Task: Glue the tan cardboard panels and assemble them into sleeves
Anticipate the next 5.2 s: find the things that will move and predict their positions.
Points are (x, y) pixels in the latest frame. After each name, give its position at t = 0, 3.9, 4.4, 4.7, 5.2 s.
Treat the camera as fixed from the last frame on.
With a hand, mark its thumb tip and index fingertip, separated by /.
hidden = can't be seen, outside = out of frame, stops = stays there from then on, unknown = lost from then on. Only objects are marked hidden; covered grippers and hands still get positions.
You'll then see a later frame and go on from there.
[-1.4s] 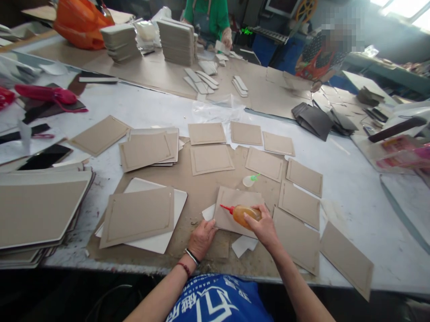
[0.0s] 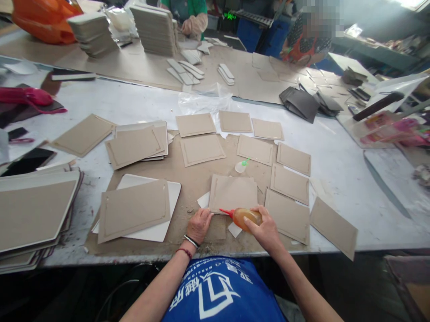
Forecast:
glue squeeze bottle with red nozzle: (245, 217) hidden hidden hidden (286, 227)
tan cardboard panel: (233, 196) hidden hidden (218, 196) (234, 197)

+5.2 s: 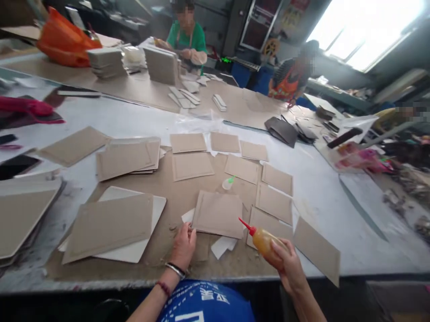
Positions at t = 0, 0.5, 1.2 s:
glue squeeze bottle with red nozzle: (267, 246) (263, 218) (265, 226)
right hand: (272, 243)/(275, 241) (264, 217)/(269, 215) (266, 224)/(269, 222)

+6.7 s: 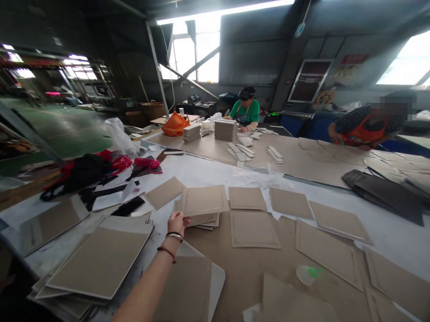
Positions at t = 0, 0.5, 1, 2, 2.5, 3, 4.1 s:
tan cardboard panel: (204, 200) (206, 192) (207, 184) stops
tan cardboard panel: (296, 302) (296, 302) (296, 302) outside outside outside outside

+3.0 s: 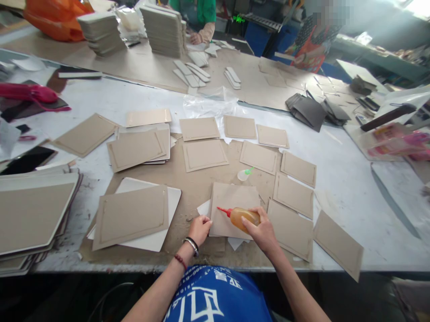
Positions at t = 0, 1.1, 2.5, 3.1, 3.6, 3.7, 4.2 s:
glue squeeze bottle with red nozzle: (243, 218) (242, 241) (289, 238) (286, 235) (286, 255) (286, 249) (285, 251)
tan cardboard panel: (235, 210) (235, 214) (256, 216) (251, 214) (248, 218) (249, 219) (244, 224)
right hand: (243, 216)/(248, 212) (243, 242)/(247, 235) (289, 239)/(295, 236) (287, 236)/(290, 232) (286, 255)/(291, 249) (286, 250)/(292, 246) (295, 250)/(292, 247)

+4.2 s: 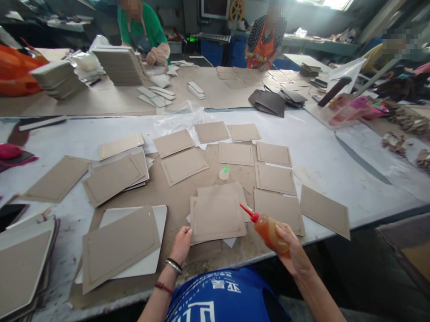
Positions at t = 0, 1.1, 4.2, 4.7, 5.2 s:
glue squeeze bottle with red nozzle: (270, 232) (272, 191) (245, 176) stops
tan cardboard panel: (218, 216) (218, 225) (230, 231) (231, 220) (231, 220)
left hand: (194, 228)/(193, 232) (200, 229)/(195, 236) (128, 270)/(130, 272) (84, 278)/(83, 281) (81, 288)/(78, 292)
right hand: (277, 227)/(276, 225) (270, 196)/(271, 190) (242, 262)/(247, 259) unknown

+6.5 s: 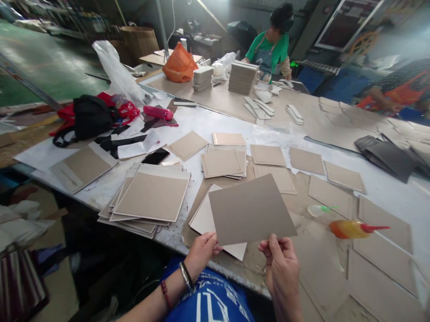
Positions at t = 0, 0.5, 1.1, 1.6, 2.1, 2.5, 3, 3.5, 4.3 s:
tan cardboard panel: (250, 211) (239, 219) (232, 217) (224, 224) stops
left hand: (220, 235)/(221, 241) (208, 226)/(204, 235) (201, 222)/(199, 227) (197, 220)/(197, 223) stops
right hand: (272, 236)/(276, 242) (253, 245)/(254, 255) (259, 246)/(262, 254) (242, 256)/(244, 267) (239, 251)/(241, 260) stops

